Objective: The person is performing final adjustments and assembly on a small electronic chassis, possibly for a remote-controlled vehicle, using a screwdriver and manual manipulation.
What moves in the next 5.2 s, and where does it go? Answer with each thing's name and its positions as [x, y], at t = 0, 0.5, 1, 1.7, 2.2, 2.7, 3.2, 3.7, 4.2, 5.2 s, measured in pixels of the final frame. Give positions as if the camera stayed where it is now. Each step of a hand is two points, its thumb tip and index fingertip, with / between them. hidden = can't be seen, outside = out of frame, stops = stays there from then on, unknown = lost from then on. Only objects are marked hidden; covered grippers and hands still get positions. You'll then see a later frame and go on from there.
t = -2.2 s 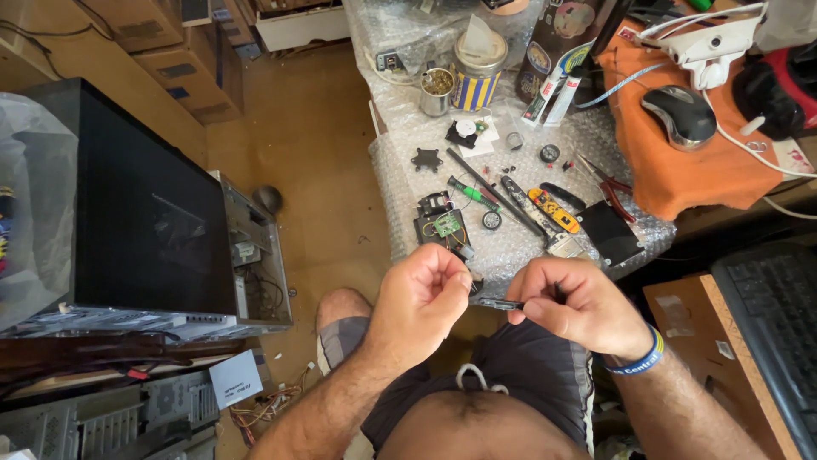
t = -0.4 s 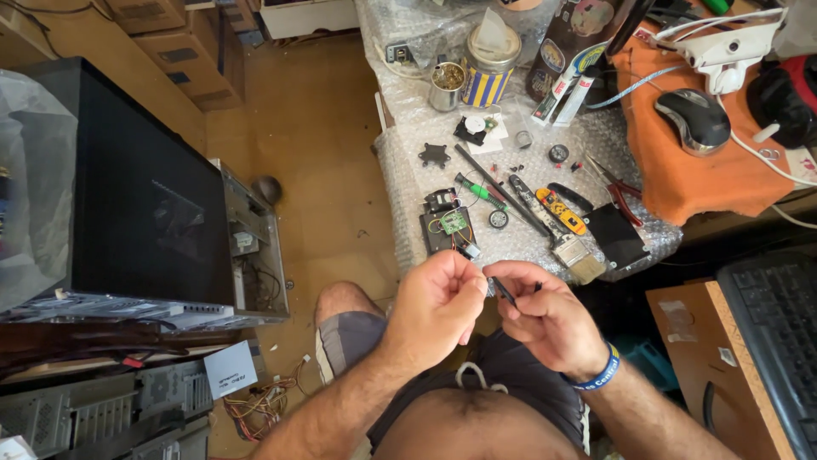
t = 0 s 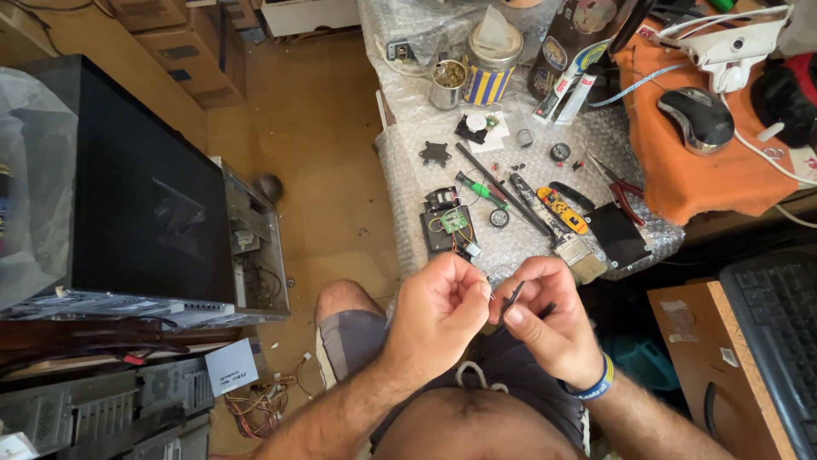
thin black plastic car part: [514, 296] [525, 324] [520, 320] [516, 330] [509, 335] [509, 339] [507, 343] [503, 326] [500, 318] [500, 308]
left hand: [483, 286]/[481, 296] [484, 304]/[481, 313] [481, 304]/[478, 313] [481, 308]/[474, 318] [481, 325]/[474, 328] [481, 336]/[478, 333] [477, 336]/[481, 335] [479, 319]/[481, 326] [476, 305]/[473, 322] [483, 301]/[480, 303]
right hand: [511, 315]/[518, 283] [516, 332]/[527, 316] [511, 326]/[517, 315] [517, 338]/[519, 327] [511, 342]/[515, 331] [512, 343]/[515, 334] [510, 346]/[518, 334] [505, 333]/[513, 322] [501, 326]/[513, 325] [501, 316]/[513, 313]

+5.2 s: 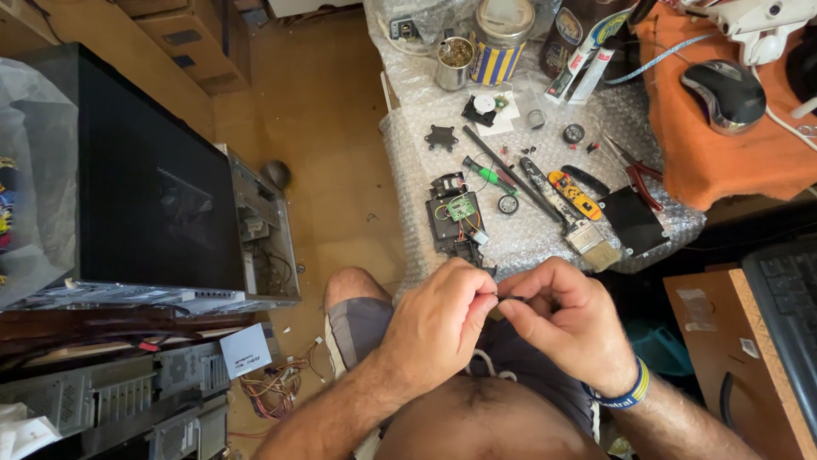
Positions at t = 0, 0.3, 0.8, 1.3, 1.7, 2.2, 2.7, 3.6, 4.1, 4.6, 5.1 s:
thin black plastic car part: [506, 302] [507, 292] [505, 296] [505, 306] [502, 317] [500, 307] [501, 305] [501, 329] [495, 318] [488, 304] [497, 296]
left hand: [488, 294]/[485, 297] [477, 289]/[485, 289] [479, 297]/[482, 297] [480, 307]/[482, 310] [478, 313]/[475, 319] [477, 313]/[484, 305] [483, 316]/[489, 303] [481, 322]/[485, 327] [471, 316]/[469, 317] [471, 308]/[467, 310] [472, 300]/[472, 302]
right hand: [507, 309]/[519, 306] [502, 301]/[520, 294] [495, 304]/[505, 300] [494, 317]/[501, 308] [496, 328]/[502, 320] [495, 318]/[505, 311] [495, 316]/[504, 307] [502, 341]/[518, 332] [492, 331]/[503, 312] [492, 326]/[503, 299] [488, 309]/[496, 285]

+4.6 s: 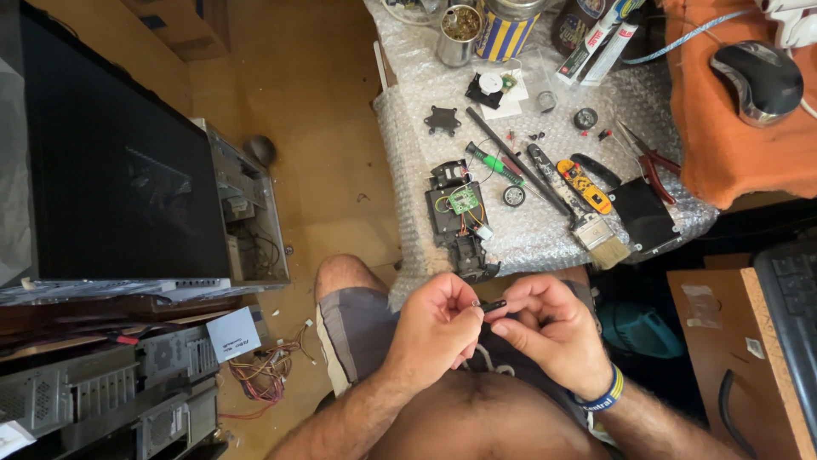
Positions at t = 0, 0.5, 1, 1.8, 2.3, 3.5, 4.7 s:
thin black plastic car part: [494, 307] [504, 299] [510, 306] [513, 309] [510, 324] [543, 358] [551, 355]
left hand: [476, 311]/[472, 313] [478, 303]/[477, 306] [482, 311]/[482, 314] [483, 312]/[487, 316] [487, 320]/[487, 333] [529, 381]/[533, 373] [545, 360]/[544, 358]
right hand: [498, 330]/[510, 302] [493, 311]/[502, 286] [496, 317]/[501, 298] [505, 319]/[508, 309] [515, 335]/[516, 321] [550, 361]/[560, 359] [559, 359]/[561, 355]

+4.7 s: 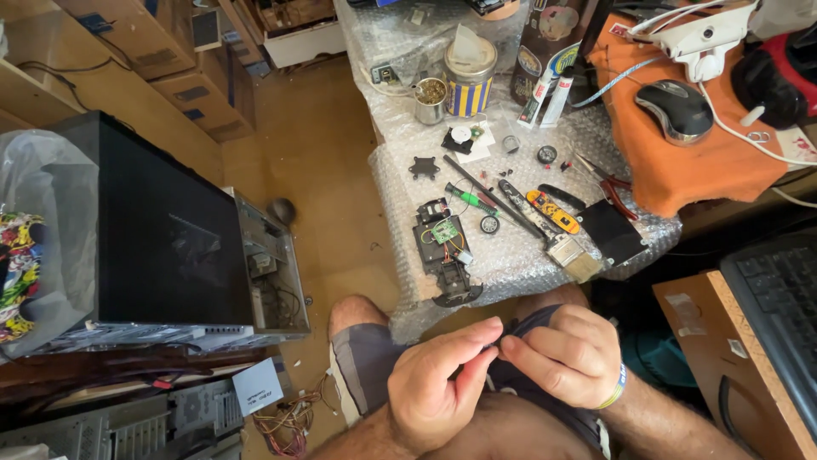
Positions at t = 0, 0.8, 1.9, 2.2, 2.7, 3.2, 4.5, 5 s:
thin black plastic car part: [499, 342] [507, 342] [513, 331] [512, 327] [512, 324] [519, 323] [516, 318] [504, 319]
left hand: [493, 345]/[485, 340] [497, 353]/[484, 322] [502, 341]/[496, 321] [504, 338]/[500, 318] [499, 333]/[496, 309] [502, 333]/[497, 310] [493, 332]/[490, 309] [489, 328]/[487, 305]
right hand: [512, 349]/[509, 343] [529, 344]/[521, 346] [523, 336]/[519, 329] [518, 341]/[520, 329] [515, 338]/[521, 328] [510, 340]/[552, 322] [511, 335]/[539, 317] [509, 332]/[515, 317]

